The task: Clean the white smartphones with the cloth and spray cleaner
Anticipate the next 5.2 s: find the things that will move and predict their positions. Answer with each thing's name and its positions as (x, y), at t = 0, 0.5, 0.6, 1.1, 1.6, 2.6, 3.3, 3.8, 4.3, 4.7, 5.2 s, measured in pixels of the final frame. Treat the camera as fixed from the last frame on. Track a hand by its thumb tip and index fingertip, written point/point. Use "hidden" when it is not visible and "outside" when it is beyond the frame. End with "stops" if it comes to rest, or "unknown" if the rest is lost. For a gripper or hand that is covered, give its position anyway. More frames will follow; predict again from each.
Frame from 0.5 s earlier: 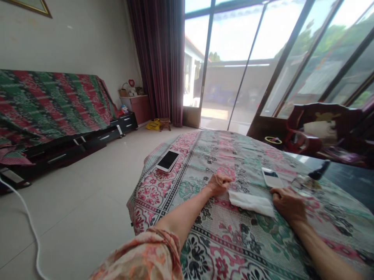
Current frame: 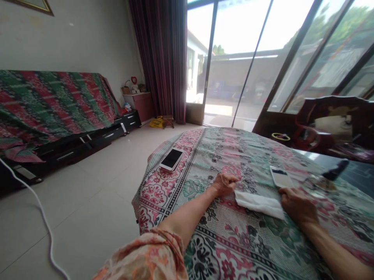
white smartphone with black screen: (172, 158) (172, 158) (172, 158) (174, 155) (175, 157) (178, 154) (217, 167) (236, 171) stops
left hand: (234, 183)/(240, 181) (199, 159)/(200, 153) (184, 154)/(181, 147) (177, 160)/(166, 152) (176, 163)/(167, 154) (177, 161)/(172, 151) (216, 175)/(213, 162) (237, 181)/(232, 165) (231, 183)/(234, 168) stops
right hand: (284, 193)/(280, 192) (269, 178)/(265, 177) (250, 169)/(245, 169) (191, 158)/(187, 152) (187, 159)/(182, 150) (190, 156)/(186, 149) (234, 165)/(229, 160) (252, 172)/(247, 167) (252, 174)/(247, 168) (253, 175)/(246, 167) (248, 181)/(243, 180)

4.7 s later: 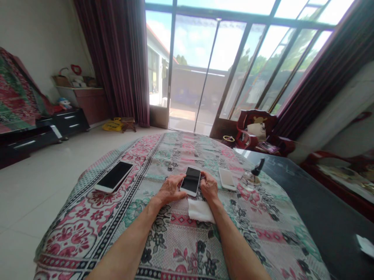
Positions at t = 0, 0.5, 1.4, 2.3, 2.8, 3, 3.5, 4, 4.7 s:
white cleaning cloth: (201, 211) (201, 211) (197, 179) (224, 182) (211, 179) (222, 183) (210, 179) (211, 176) (207, 170)
right hand: (204, 180)/(199, 173) (199, 189)/(194, 188) (197, 180)/(195, 179) (204, 174)/(201, 176) (192, 177)/(188, 176) (202, 174)/(200, 174) (193, 174)/(190, 172) (195, 167)/(193, 165) (193, 165)/(191, 162)

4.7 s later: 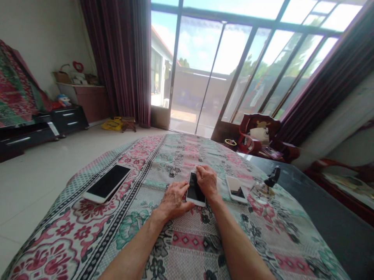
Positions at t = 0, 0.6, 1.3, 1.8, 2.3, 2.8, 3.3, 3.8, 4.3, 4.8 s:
left hand: (192, 204)/(193, 188) (192, 204)/(193, 190) (193, 204)/(192, 190) (193, 204)/(193, 188) (193, 203)/(193, 189) (192, 203)/(191, 191) (193, 202)/(191, 192) (193, 201)/(192, 192) (192, 201)/(192, 193) (191, 200)/(190, 196)
right hand: (198, 171)/(196, 168) (195, 172)/(193, 171) (192, 172)/(190, 171) (201, 170)/(198, 169) (198, 170)/(195, 171) (192, 177)/(189, 178) (193, 173)/(190, 175) (193, 173)/(189, 174) (194, 171)/(191, 172) (191, 182)/(189, 185)

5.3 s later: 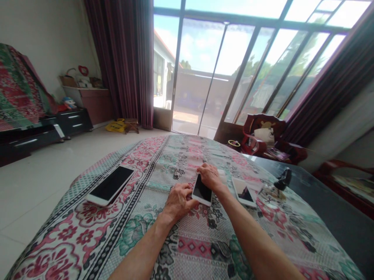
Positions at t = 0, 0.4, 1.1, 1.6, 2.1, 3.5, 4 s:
white cleaning cloth: (221, 174) (220, 182) (220, 184) (222, 177) (224, 178) (231, 184) (224, 185)
left hand: (198, 201)/(197, 198) (196, 202)/(196, 200) (195, 200)/(194, 199) (196, 199)/(197, 195) (198, 202)/(197, 195) (200, 207)/(199, 187) (192, 208)/(196, 186)
right hand: (201, 171)/(197, 172) (197, 182)/(194, 183) (195, 189)/(192, 191) (200, 175)/(196, 176) (203, 169)/(199, 170) (208, 173)/(205, 175) (204, 174)/(200, 175)

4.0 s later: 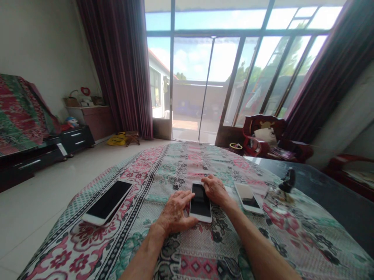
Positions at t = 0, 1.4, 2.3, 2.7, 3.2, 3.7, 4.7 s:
white cleaning cloth: (227, 191) (230, 192) (212, 182) (217, 184) (231, 189) (228, 191) (217, 187)
left hand: (194, 220)/(197, 195) (197, 222)/(197, 197) (199, 221)/(200, 200) (199, 222)/(200, 201) (199, 222)/(200, 202) (203, 225)/(200, 202) (190, 203)/(188, 189)
right hand: (205, 182)/(201, 183) (208, 181)/(203, 180) (190, 181)/(187, 182) (195, 182)/(192, 183) (206, 183)/(203, 185) (203, 182)/(200, 183) (195, 183)/(190, 181)

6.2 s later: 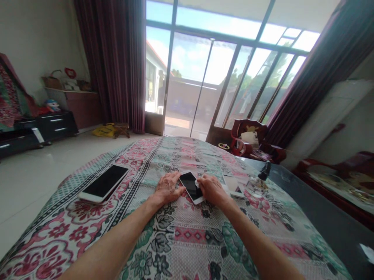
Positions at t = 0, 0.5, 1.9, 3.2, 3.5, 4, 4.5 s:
white cleaning cloth: (223, 188) (213, 178) (224, 191) (222, 191) (224, 192) (209, 178) (218, 181)
right hand: (200, 183)/(198, 185) (192, 172)/(190, 174) (201, 184)/(199, 184) (200, 183)/(196, 185) (200, 185)/(197, 186) (187, 180)/(183, 180) (195, 181)/(191, 180)

